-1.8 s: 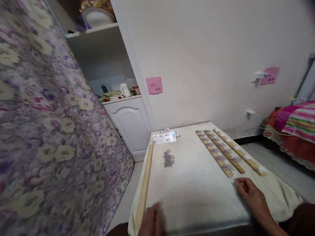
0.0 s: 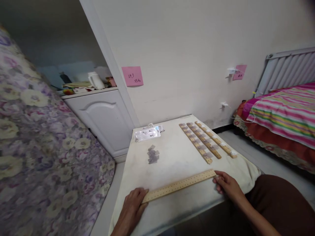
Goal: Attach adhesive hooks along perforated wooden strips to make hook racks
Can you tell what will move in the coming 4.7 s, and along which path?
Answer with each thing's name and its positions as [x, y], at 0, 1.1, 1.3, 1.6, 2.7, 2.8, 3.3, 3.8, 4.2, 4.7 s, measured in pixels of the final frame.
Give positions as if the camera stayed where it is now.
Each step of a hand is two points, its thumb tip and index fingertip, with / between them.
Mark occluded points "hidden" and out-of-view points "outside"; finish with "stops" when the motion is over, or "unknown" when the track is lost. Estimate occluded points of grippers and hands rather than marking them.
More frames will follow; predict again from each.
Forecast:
perforated wooden strip: [181, 185] [175, 188] [171, 190] [167, 192] stops
clear adhesive hook: hidden hidden hidden hidden [154, 175] [152, 177] [129, 205] [129, 209] stops
left hand: [146, 203]/[149, 191] [129, 213]/[128, 199] [128, 214]/[128, 201] [124, 213]/[128, 202] [124, 208]/[127, 201] [124, 209]/[128, 201] [122, 221]/[123, 210] [127, 220]/[127, 210] [127, 217]/[128, 210] [127, 216]/[128, 209]
right hand: [216, 176]/[214, 173] [217, 179]/[219, 173] [202, 173]/[203, 170] [163, 164]/[163, 165] [157, 169]/[159, 171] [154, 171]/[156, 173] [131, 197]/[130, 197] [132, 200]/[130, 201] [132, 200]/[129, 202] [131, 203]/[129, 201]

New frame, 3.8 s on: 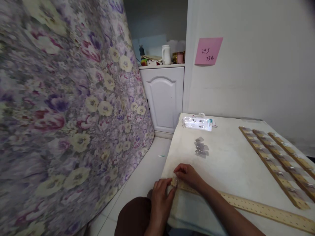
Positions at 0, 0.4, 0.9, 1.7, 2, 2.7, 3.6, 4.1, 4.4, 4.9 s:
perforated wooden strip: [238, 202] [238, 202] [238, 202] [238, 202] [238, 202] [238, 202] [238, 202] [247, 203] [246, 204] [244, 200]
clear adhesive hook: [175, 181] [175, 180] [175, 180] [175, 182] [175, 180] [175, 179] [176, 178] [176, 163] stops
left hand: [173, 189]/[174, 181] [173, 186]/[175, 181] [174, 185]/[175, 181] [174, 185]/[175, 181] [173, 185]/[174, 180] [174, 185]/[175, 181] [174, 185]/[175, 181] [171, 183]/[169, 177] [166, 180]/[167, 176] [167, 180]/[167, 176]
right hand: [178, 174]/[175, 174] [177, 174]/[175, 174] [176, 176]/[174, 172] [177, 179]/[174, 171] [176, 178]/[174, 171] [177, 179]/[175, 172] [177, 176]/[175, 170] [218, 199]/[214, 188] [227, 203]/[222, 195] [220, 193]/[217, 188]

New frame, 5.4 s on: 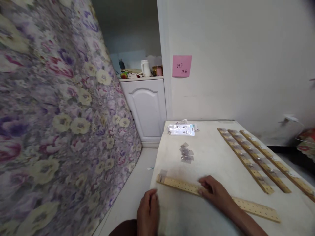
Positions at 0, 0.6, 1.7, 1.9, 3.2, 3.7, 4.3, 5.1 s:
clear adhesive hook: hidden [190, 155] [189, 156] [191, 163] [173, 180] stops
left hand: [156, 196]/[156, 192] [158, 191]/[159, 190] [159, 191]/[159, 189] [160, 192]/[161, 190] [170, 190]/[172, 191] [170, 195]/[173, 188] [169, 198]/[173, 186] [168, 199]/[172, 186]
right hand: [202, 190]/[200, 184] [191, 159]/[191, 156] [190, 158]/[192, 161] [191, 162]/[194, 164] [177, 177]/[178, 178] stops

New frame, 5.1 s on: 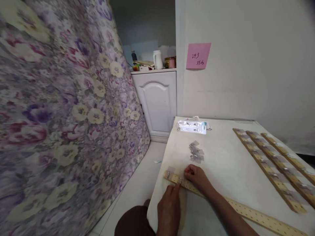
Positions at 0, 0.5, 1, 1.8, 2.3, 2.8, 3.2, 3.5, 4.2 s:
clear adhesive hook: hidden hidden hidden hidden [199, 151] [204, 155] [205, 172] [203, 173] [205, 176]
left hand: [175, 196]/[179, 184] [174, 198]/[180, 184] [175, 197]/[180, 184] [175, 192]/[177, 187] [187, 200]/[190, 200] [187, 200]/[190, 202] [190, 202]/[194, 203] stops
right hand: [186, 175]/[186, 175] [183, 176]/[184, 174] [182, 178]/[184, 173] [190, 172]/[190, 173] [202, 149]/[201, 149] [206, 153]/[207, 158] [207, 171]/[208, 175] [209, 174]/[207, 168] [212, 174]/[212, 174]

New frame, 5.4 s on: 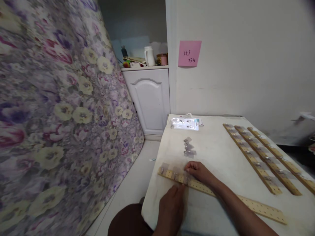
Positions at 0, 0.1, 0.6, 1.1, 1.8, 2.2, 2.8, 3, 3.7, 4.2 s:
right hand: [187, 170]/[186, 172] [186, 170]/[187, 172] [186, 170]/[186, 172] [186, 170]/[186, 172] [186, 175]/[184, 171] [186, 178]/[185, 171] [187, 177]/[185, 171] [189, 173]/[187, 169] [212, 195]/[209, 189] [205, 190]/[204, 184]

